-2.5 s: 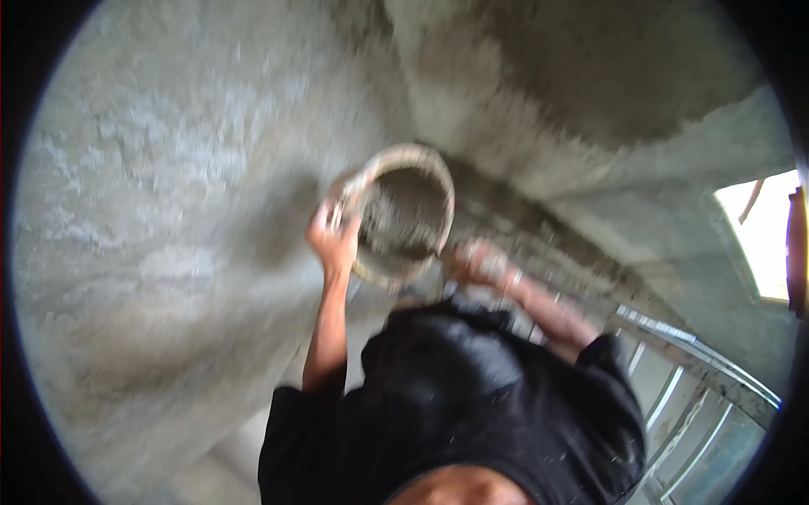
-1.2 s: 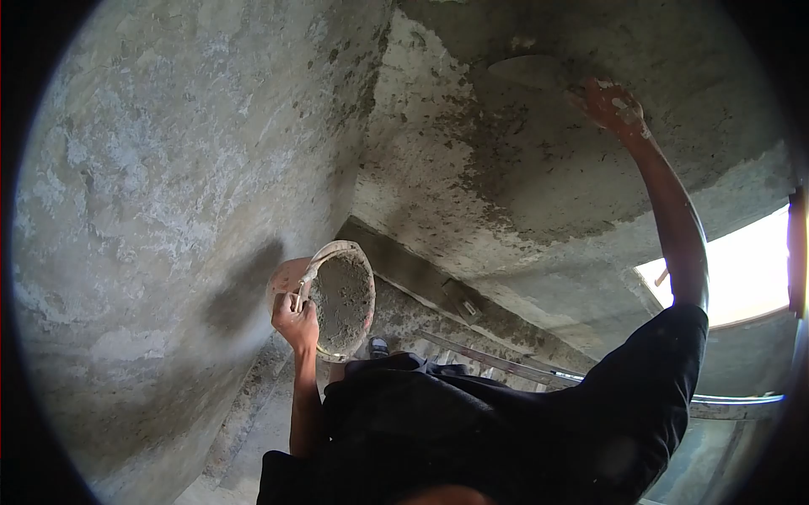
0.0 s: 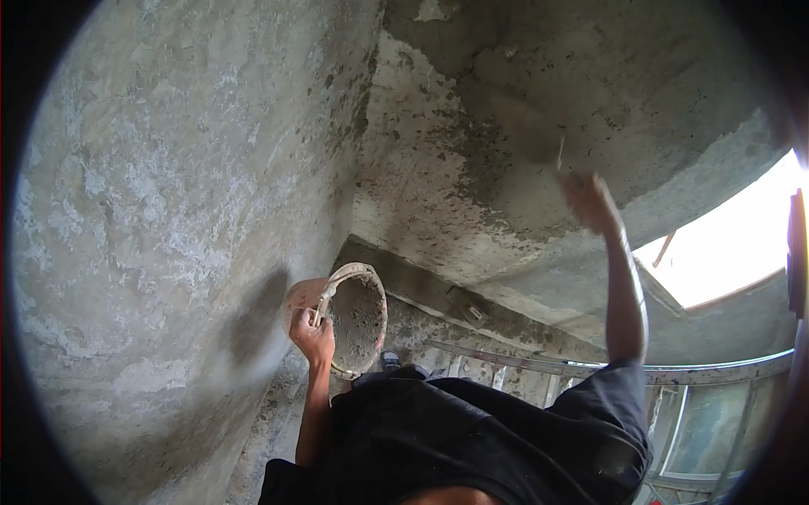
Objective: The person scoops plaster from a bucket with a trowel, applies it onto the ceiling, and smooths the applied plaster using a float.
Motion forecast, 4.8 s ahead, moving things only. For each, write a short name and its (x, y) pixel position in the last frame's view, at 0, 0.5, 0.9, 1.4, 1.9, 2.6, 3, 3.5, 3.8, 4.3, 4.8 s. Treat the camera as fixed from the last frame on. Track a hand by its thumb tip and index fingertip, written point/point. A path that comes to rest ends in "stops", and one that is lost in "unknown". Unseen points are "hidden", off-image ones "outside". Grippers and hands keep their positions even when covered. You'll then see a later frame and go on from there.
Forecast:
plaster-coated pink bucket: (346, 318) (369, 307) (393, 302) (384, 292) (334, 355) (355, 340) (412, 314) (400, 320) (370, 314) (359, 343) (397, 326)
wooden-handled trowel: (560, 159) (397, 301) (383, 336) (388, 320) (424, 298) (409, 339) (404, 318) (396, 353) (407, 355) (465, 271) (408, 312)
left hand: (322, 320)/(316, 324) (342, 306)/(332, 306) (364, 293)/(357, 294) (339, 300)/(330, 299) (304, 358)/(297, 361) (324, 357)/(315, 360) (389, 320)/(380, 321) (364, 316)/(358, 315) (326, 326)/(318, 327) (324, 345)/(318, 349) (362, 329)/(353, 332)
right hand: (571, 200)/(559, 174) (405, 331)/(405, 320) (406, 364)/(406, 354) (432, 350)/(416, 332) (459, 289)/(447, 291) (442, 356)/(430, 339) (426, 349)/(422, 338) (425, 374)/(410, 357) (452, 358)/(434, 348) (493, 281)/(479, 276) (433, 343)/(427, 332)

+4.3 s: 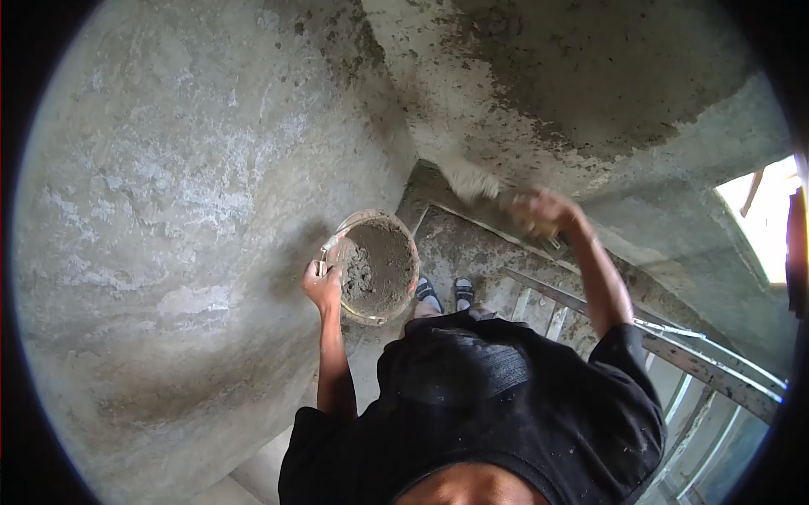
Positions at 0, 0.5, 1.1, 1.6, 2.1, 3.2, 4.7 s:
plaster-coated pink bucket: (373, 266) (402, 249) (388, 236) (365, 262) (351, 295) (376, 235) (414, 240)
wooden-handled trowel: (484, 188) (433, 234) (396, 278) (408, 299) (501, 202) (382, 273) (415, 249)
left hand: (336, 267)/(329, 271) (363, 251)/(353, 254) (350, 242)/(341, 245) (320, 272)/(313, 277) (314, 297)/(307, 304) (332, 242)/(323, 247) (382, 251)/(371, 258)
right hand: (516, 200)/(507, 194) (459, 270)/(454, 258) (436, 304)/(425, 285) (444, 291)/(432, 275) (543, 222)/(531, 213) (423, 292)/(414, 266) (440, 285)/(435, 269)

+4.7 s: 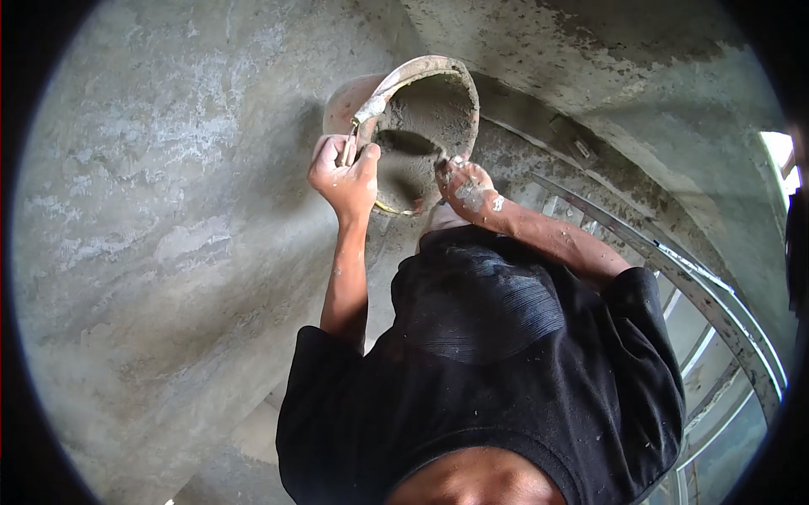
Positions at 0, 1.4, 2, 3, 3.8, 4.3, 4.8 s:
plaster-coated pink bucket: (408, 133) (406, 157) (398, 131) (385, 168) (460, 132) (476, 111) (478, 98)
wooden-handled trowel: (420, 146) (449, 158) (399, 165) (602, 47) (499, 124) (480, 116) (489, 85)
left hand: (370, 149)/(357, 157) (358, 161)/(348, 166) (368, 157)/(354, 158) (339, 167)/(332, 176) (411, 130)/(397, 127) (428, 125)/(407, 125) (419, 118)/(401, 108)
right hand: (451, 187)/(445, 168) (491, 181)/(486, 160) (432, 193)/(423, 182) (631, 104)/(624, 73) (507, 161)/(513, 136) (482, 168)/(487, 148) (490, 154)/(494, 131)

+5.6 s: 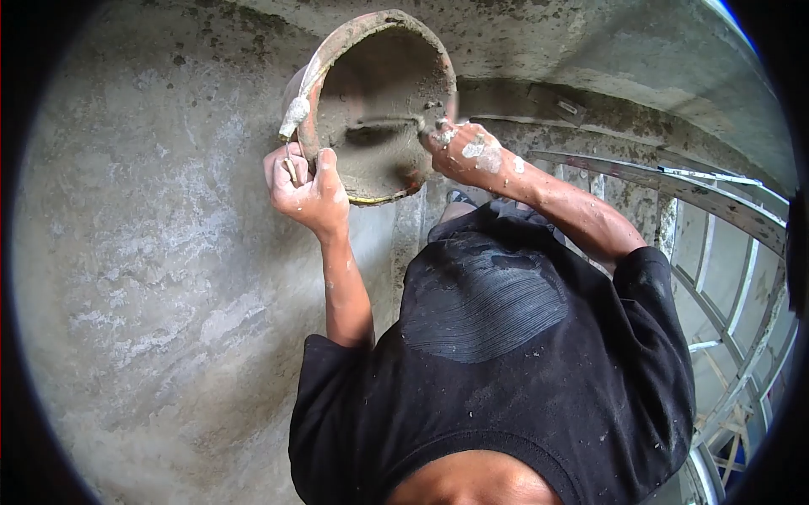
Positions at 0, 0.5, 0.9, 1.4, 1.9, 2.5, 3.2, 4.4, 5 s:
plaster-coated pink bucket: (375, 106) (371, 107) (300, 96) (345, 148) (333, 158) (335, 180) (405, 143) (410, 126) (376, 115)
wooden-handled trowel: (399, 126) (387, 158) (306, 139) (446, 80) hidden (311, 78) (431, 156) outside hidden
left hand: (323, 150)/(304, 152) (350, 168)/(330, 180) (250, 173)/(235, 181) (324, 143)/(313, 156) (315, 163)/(306, 171) (321, 174)/(312, 182) (391, 144)/(377, 147) (379, 143)/(368, 152) (355, 122)/(343, 122)
right hand: (439, 152)/(438, 143) (394, 184)/(397, 164) (374, 160)/(358, 159) (447, 122)/(443, 109) unknown

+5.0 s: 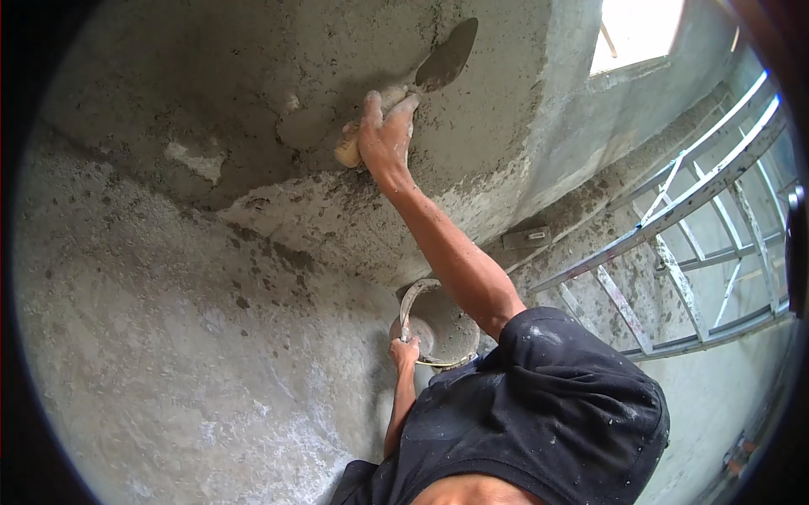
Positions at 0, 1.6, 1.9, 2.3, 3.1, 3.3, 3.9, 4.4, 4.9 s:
wooden-handled trowel: (431, 73) (460, 89) (459, 243) (477, 212) (396, 154) (359, 162) (690, 76) (442, 162) (472, 224)
right hand: (373, 93)/(396, 92) (430, 147)/(458, 120) (460, 272)/(467, 252) (451, 227)/(453, 230) (357, 187)/(372, 182) (333, 210)/(336, 200) (605, 64)/(638, 60) (399, 218)/(420, 193) (455, 256)/(453, 257)

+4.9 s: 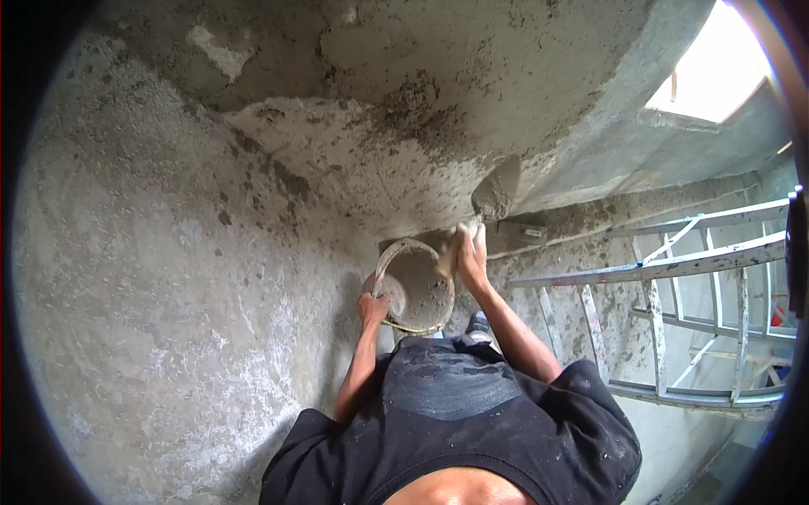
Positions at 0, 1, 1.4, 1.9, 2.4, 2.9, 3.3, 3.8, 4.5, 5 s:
plaster-coated pink bucket: (413, 287) (400, 304) (402, 312) (399, 308) (408, 288) (409, 293) (405, 292) (425, 281) (455, 276) (421, 286)
wooden-handled trowel: (489, 202) (382, 139) (375, 128) (354, 126) (699, 117) (549, 51) (525, 118) (533, 137) (484, 248) (484, 248)
left hand: (389, 297)/(372, 298) (378, 300)/(363, 299) (382, 302)/(362, 301) (381, 301)/(363, 301) (384, 294)/(369, 295) (383, 301)/(367, 302) (381, 300)/(366, 304) (399, 291)/(385, 298) (436, 291)/(425, 289) (404, 302)/(397, 302)
right hand: (462, 228)/(459, 229) (323, 144)/(355, 147) (308, 140)/(340, 139) (301, 160)/(304, 144) (642, 106)/(657, 98) (486, 82)/(506, 74) (491, 168)/(505, 155) (527, 183)/(536, 182) (523, 264)/(526, 267) (520, 251)/(520, 248)

